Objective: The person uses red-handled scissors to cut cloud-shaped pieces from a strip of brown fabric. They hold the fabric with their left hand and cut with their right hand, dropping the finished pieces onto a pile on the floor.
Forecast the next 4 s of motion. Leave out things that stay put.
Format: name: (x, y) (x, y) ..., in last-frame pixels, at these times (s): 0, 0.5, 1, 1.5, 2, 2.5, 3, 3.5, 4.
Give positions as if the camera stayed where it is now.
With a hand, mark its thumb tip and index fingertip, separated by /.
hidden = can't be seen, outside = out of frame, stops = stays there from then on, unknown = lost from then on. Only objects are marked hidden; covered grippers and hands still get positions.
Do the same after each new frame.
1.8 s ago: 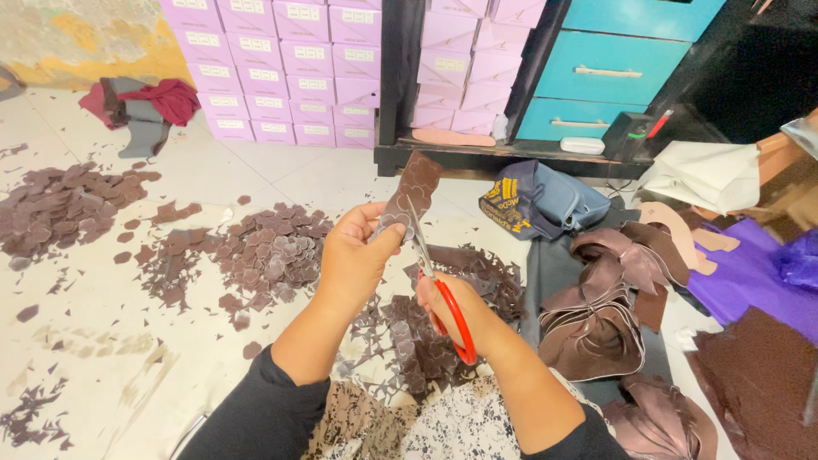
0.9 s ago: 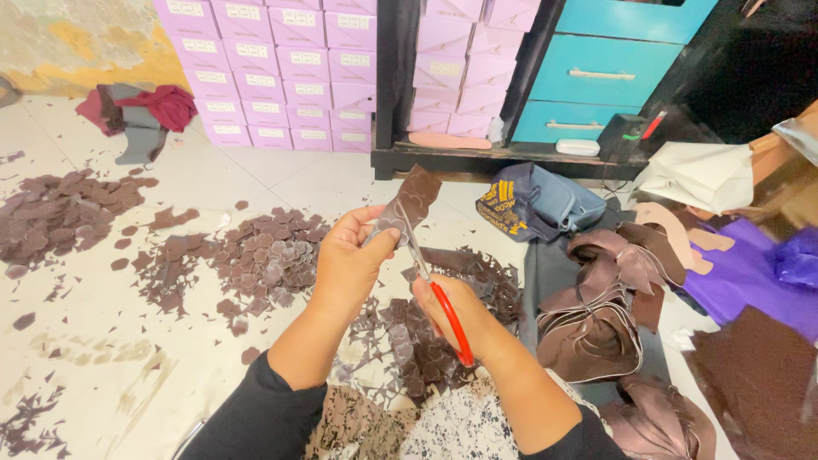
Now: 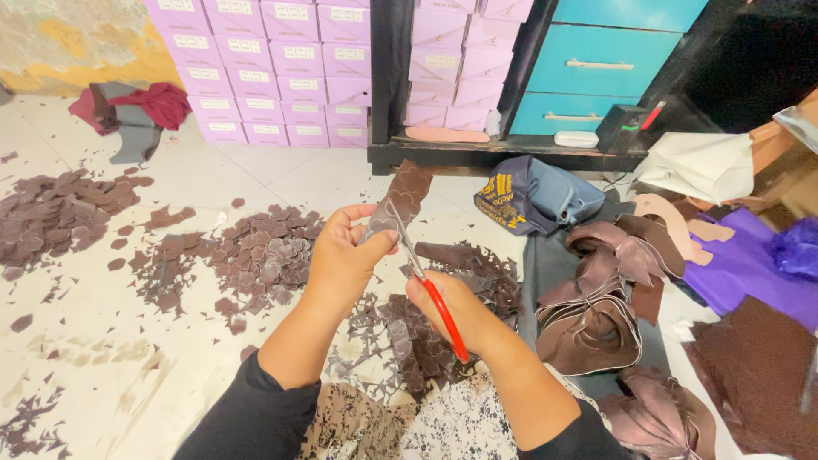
left hand: (393, 236)/(379, 211) (396, 234)/(378, 208) (396, 236)/(379, 216) (392, 234)/(376, 216) (384, 242)/(371, 220) (386, 236)/(384, 235) (396, 241)/(396, 239) (391, 242)/(387, 241) (389, 233)/(391, 235)

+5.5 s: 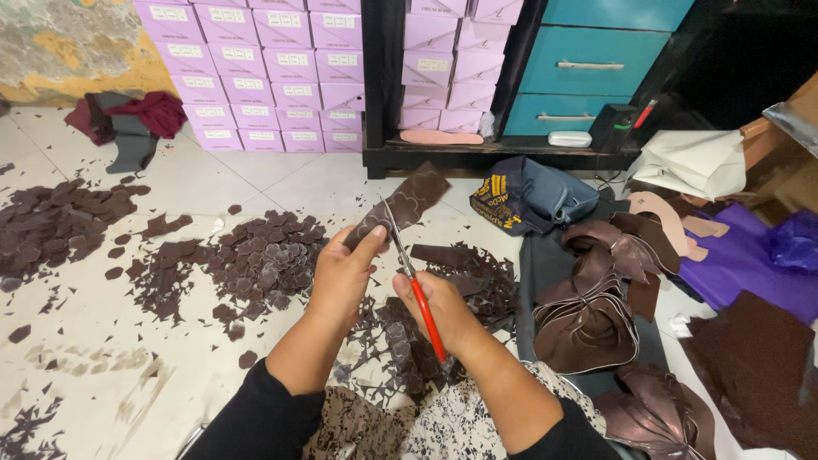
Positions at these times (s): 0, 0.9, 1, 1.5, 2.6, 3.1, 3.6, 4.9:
brown fabric strip: (399, 208) (395, 211) (395, 213) (384, 221) (398, 241) (418, 226) (415, 238) (397, 242)
right hand: (395, 278)/(414, 303) (399, 276)/(413, 307) (401, 276)/(414, 308) (396, 282)/(410, 315) (394, 291)/(413, 318) (414, 273)/(410, 302) (411, 277)/(408, 305) (402, 286)/(421, 309)

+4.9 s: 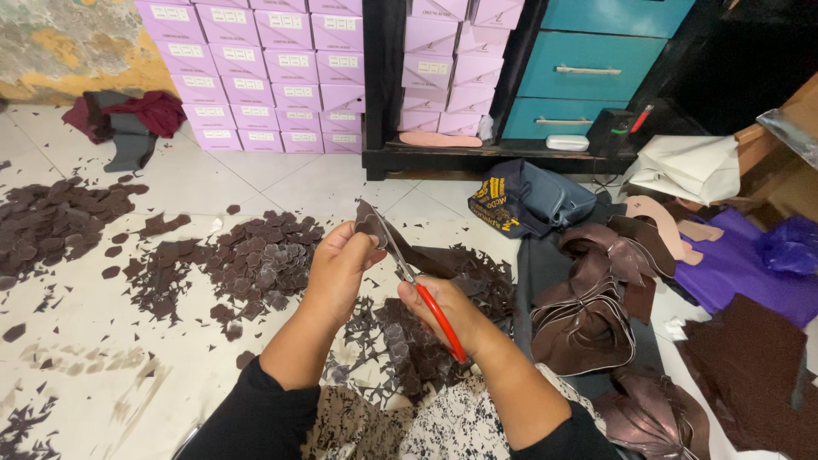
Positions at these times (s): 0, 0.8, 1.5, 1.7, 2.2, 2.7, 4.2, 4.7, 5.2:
brown fabric strip: (396, 243) (396, 241) (404, 247) (406, 244) (410, 246) (416, 240) (379, 233) (375, 233) (361, 230)
left hand: (371, 235)/(378, 237) (376, 233)/(384, 239) (384, 237)/(395, 230) (385, 237)/(393, 233) (385, 240)/(392, 235) (393, 237)/(400, 242) (375, 230)/(385, 225) (369, 231)/(382, 224) (369, 234)/(375, 233)
right hand: (401, 287)/(419, 311) (407, 285)/(417, 312) (408, 290)/(411, 309) (408, 287)/(414, 309) (412, 286)/(418, 315) (417, 282)/(422, 310) (404, 279)/(423, 313) stops

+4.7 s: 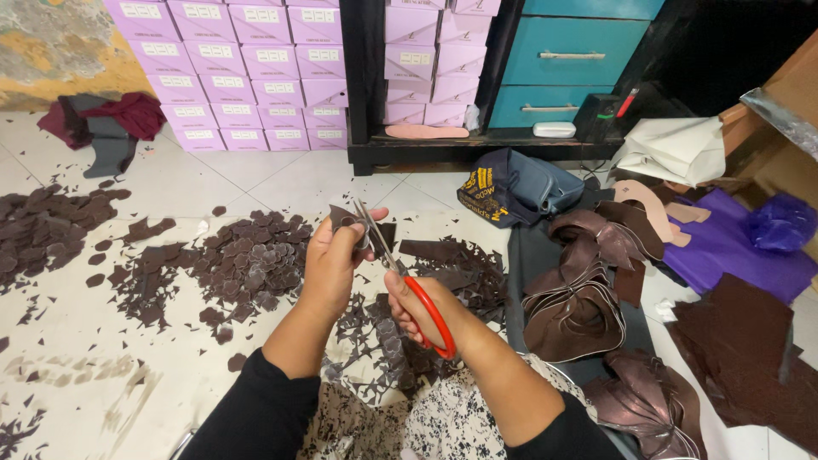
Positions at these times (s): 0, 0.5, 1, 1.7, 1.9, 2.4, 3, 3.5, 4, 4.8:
red-handled scissors: (404, 277) (406, 279) (441, 251) (469, 232) (462, 236) (455, 239) (410, 276) stops
brown fabric strip: (360, 229) (347, 226) (383, 246) (397, 267) (380, 282) (403, 250) (373, 224) stops
left hand: (355, 227)/(367, 219) (355, 230)/(361, 229) (390, 255)/(396, 255) (396, 274)/(398, 262) (382, 252)/(383, 229) (403, 261)/(398, 262) (377, 231)/(376, 237) (376, 231)/(377, 236) stops
right hand: (392, 272)/(403, 313) (394, 275)/(406, 315) (413, 259)/(425, 273) (431, 249)/(445, 245) (423, 254)/(439, 249) (420, 257)/(432, 253) (379, 297)/(396, 301) (388, 281)/(402, 303) (394, 273)/(400, 304) (397, 269)/(409, 303)

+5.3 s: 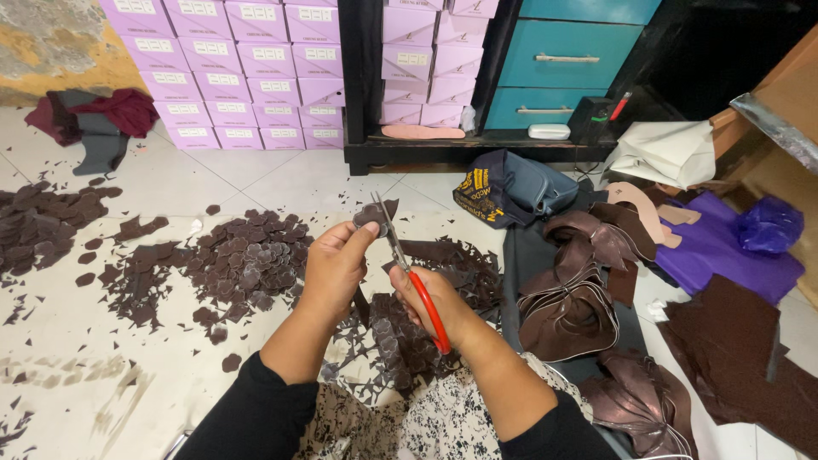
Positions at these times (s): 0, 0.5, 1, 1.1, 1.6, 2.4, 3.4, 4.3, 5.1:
left hand: (372, 226)/(377, 236) (372, 230)/(378, 235) (367, 230)/(375, 235) (367, 231)/(375, 234) (368, 226)/(372, 227) (382, 237)/(383, 238) (389, 234)/(387, 241) (376, 230)/(379, 235) (379, 234)/(383, 236)

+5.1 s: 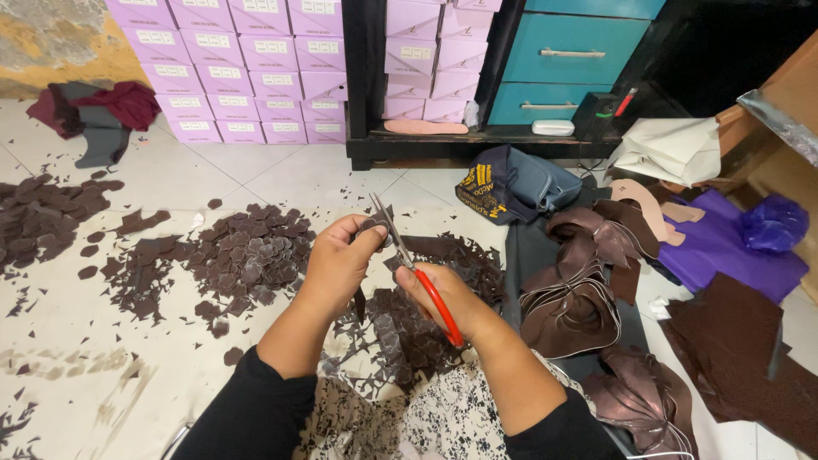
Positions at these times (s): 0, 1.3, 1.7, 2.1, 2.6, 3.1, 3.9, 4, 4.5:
right hand: (400, 270)/(418, 299) (400, 263)/(417, 298) (397, 260)/(404, 291) (390, 269)/(401, 297) (397, 265)/(401, 293) (395, 262)/(402, 289) (391, 268)/(398, 296) stops

